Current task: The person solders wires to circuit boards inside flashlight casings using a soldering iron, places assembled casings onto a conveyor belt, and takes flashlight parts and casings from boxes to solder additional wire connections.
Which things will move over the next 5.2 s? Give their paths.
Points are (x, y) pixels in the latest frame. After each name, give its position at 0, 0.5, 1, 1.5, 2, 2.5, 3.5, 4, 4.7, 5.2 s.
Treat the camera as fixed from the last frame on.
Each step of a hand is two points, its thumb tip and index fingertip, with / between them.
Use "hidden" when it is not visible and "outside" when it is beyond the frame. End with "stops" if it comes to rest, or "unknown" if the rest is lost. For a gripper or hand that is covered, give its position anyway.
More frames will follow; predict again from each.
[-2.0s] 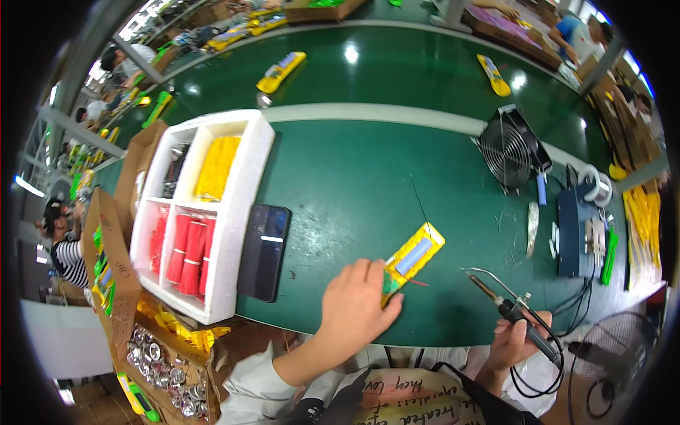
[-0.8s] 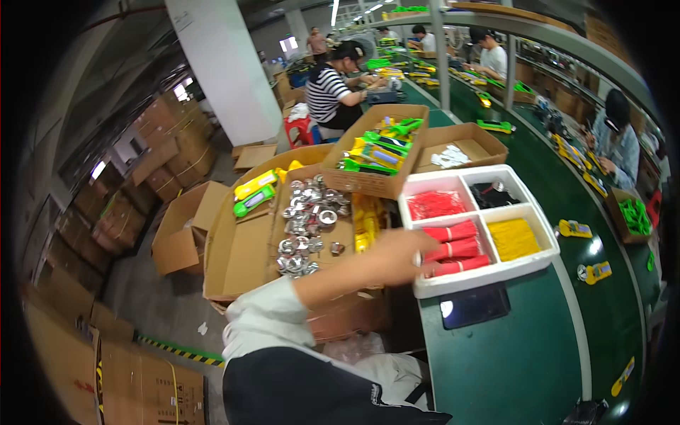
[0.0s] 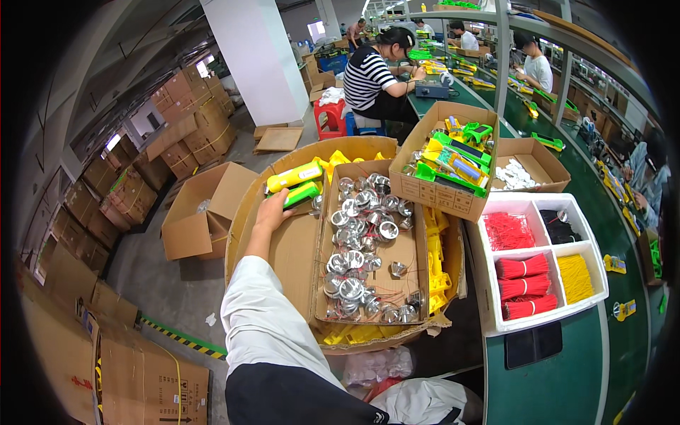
soldering iron: hidden outside (583, 375) (588, 381) stops
green and yellow flashlight: (300, 195) (471, 302) (517, 421) (536, 413) (532, 413) (519, 418) (531, 421) outside (529, 416) (532, 417)
left hand: (293, 211)/(288, 193) (435, 311)/(457, 281) (506, 416)/(526, 408) outside/(542, 422) (524, 402)/(526, 400) (529, 389)/(535, 399) (545, 383)/(545, 396) (554, 402)/(542, 408) (528, 405)/(531, 397) outside/(525, 412)
right hand: (579, 424)/outside outside (590, 380)/(584, 379) (585, 385)/(584, 394) outside/(548, 408) (538, 395)/(548, 401) (561, 395)/(555, 412) (564, 398)/(561, 411) (551, 423)/(548, 424) outside

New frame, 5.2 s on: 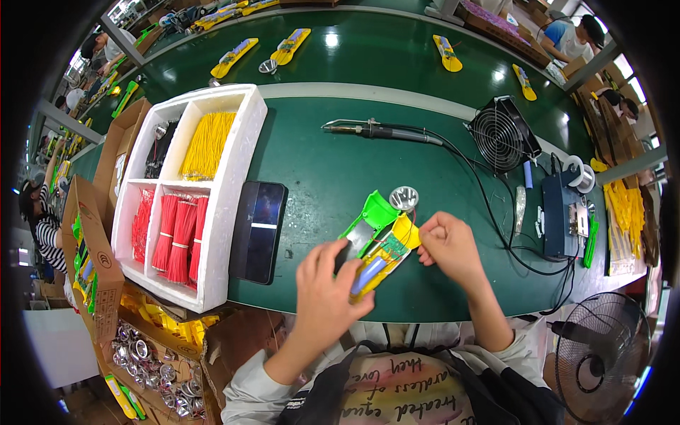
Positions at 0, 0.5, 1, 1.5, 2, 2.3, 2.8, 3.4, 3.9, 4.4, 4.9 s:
soldering iron: (380, 131) (380, 131) (419, 131) (510, 175) (571, 253) (578, 265) (500, 207) (510, 219) (505, 221) (513, 220) (513, 228)
green and yellow flashlight: (374, 244) (344, 250) stops
left hand: (365, 291)/(356, 261) (386, 182)/(387, 164) (419, 137)/(427, 136) (496, 200)/(503, 193) (327, 280)/(334, 270) (333, 282)/(342, 273) (352, 282)/(350, 274) (330, 291)/(342, 280) (336, 291)/(348, 280) (336, 289)/(343, 278) (339, 289)/(340, 282)
right hand: (423, 234)/(423, 236) (418, 281)/(420, 284) (465, 229)/(456, 223) (546, 203)/(513, 175) (573, 257)/(573, 248) (586, 271)/(585, 262) (512, 212)/(512, 197) (521, 222)/(519, 213) (517, 222)/(514, 215) (524, 220)/(523, 215) (524, 228)/(524, 220)

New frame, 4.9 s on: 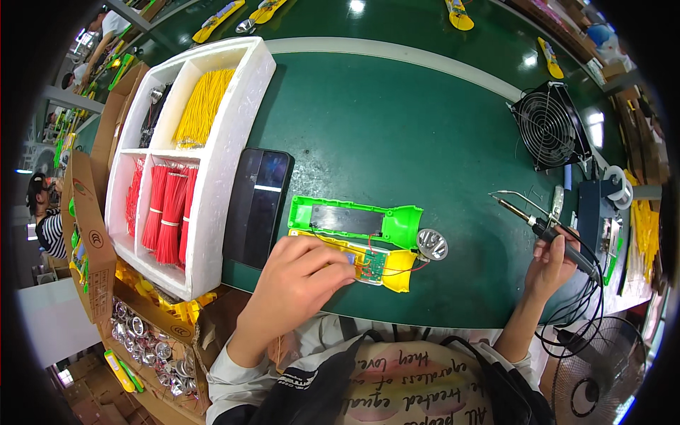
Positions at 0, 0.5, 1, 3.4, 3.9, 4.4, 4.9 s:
soldering iron: (547, 234) (549, 228) (556, 217) (559, 218) (559, 217) (556, 222) (503, 313)
right hand: (558, 236)/(559, 226) (563, 228)/(559, 225) (568, 222)/(559, 219) (571, 225)/(565, 223) (570, 225)/(564, 221) (568, 227)/(563, 225) (516, 323)/(523, 305)

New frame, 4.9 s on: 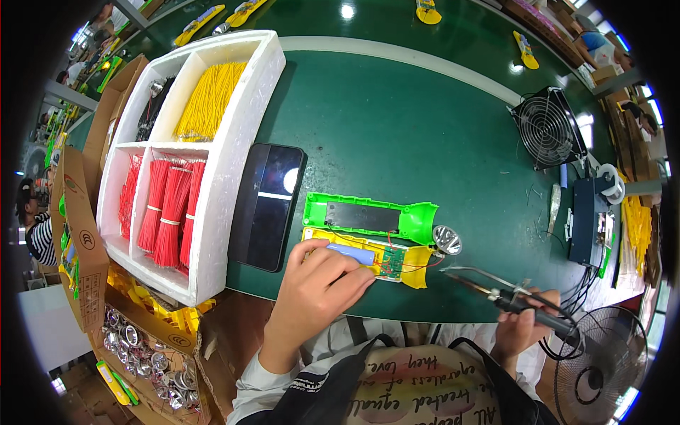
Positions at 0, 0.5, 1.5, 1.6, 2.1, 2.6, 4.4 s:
soldering iron: (514, 304) (477, 309) (470, 307) (470, 307) (469, 307) (469, 307) (534, 276)
right hand: (528, 312)/(531, 296) (479, 326)/(498, 308) (474, 323)/(492, 304) (472, 323)/(491, 304) (472, 324)/(491, 303) (471, 326)/(491, 306) (547, 286)/(547, 276)

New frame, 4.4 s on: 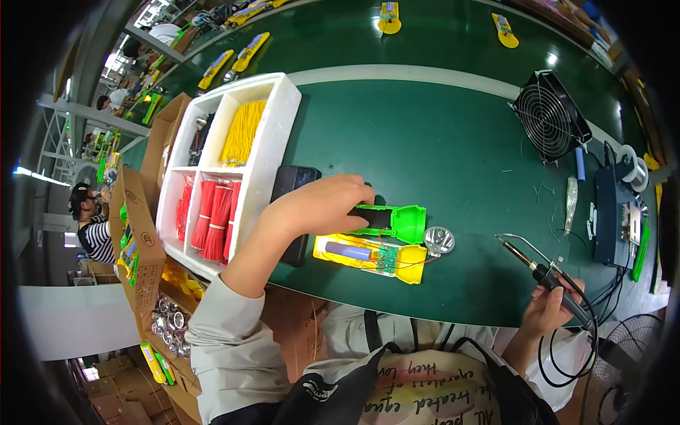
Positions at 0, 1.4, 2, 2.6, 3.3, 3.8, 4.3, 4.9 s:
soldering iron: (547, 277) (562, 253) (567, 250) (593, 257) (582, 240) (572, 227) (575, 233) (567, 244)
green and yellow flashlight: (372, 240) (313, 19) (295, 41) stops
yellow casing half with battery and circuit board: (389, 17) (389, 17) (377, 14) (417, 172) (416, 196) stops
bunch of silver reflectors with wires: hidden hidden hidden hidden (173, 322) (176, 320) (157, 344) (325, 139)
left hand: (362, 222)/(363, 206) (321, 41)/(297, 43) (386, 28)/(372, 32) (419, 213)/(404, 209) (195, 316)/(173, 309) (195, 324)/(178, 319) (171, 341)/(152, 343) (325, 166)/(316, 140)
right hand: (560, 288)/(563, 277) (573, 265)/(572, 259) (577, 254)/(572, 257) (598, 254)/(591, 254) (588, 228)/(582, 233) (583, 229)/(577, 236) (584, 237)/(581, 236) (580, 251)/(576, 247)

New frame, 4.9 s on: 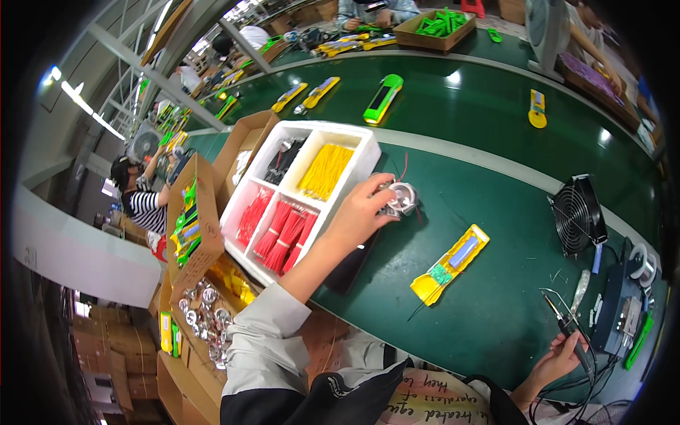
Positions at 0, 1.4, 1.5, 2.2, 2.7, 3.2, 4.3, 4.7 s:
soldering iron: (568, 327) (557, 336) (557, 338) (508, 349) (483, 331) (483, 331) (533, 346) (540, 348)
silver reflector with wires: hidden (392, 286) (393, 291) (402, 292) stops
left hand: (392, 221)/(392, 199) (407, 282)/(406, 281) (406, 284)/(405, 283) (427, 295)/(424, 291) (425, 298)/(425, 291) (424, 299)/(424, 291) (428, 295)/(424, 290) (421, 292)/(422, 281)
right hand: (577, 335)/(576, 331) (564, 339)/(568, 340) (563, 340)/(567, 341) (517, 356)/(526, 354) (479, 340)/(497, 341) (478, 338)/(496, 341) (539, 350)/(545, 358) (546, 354)/(552, 356)

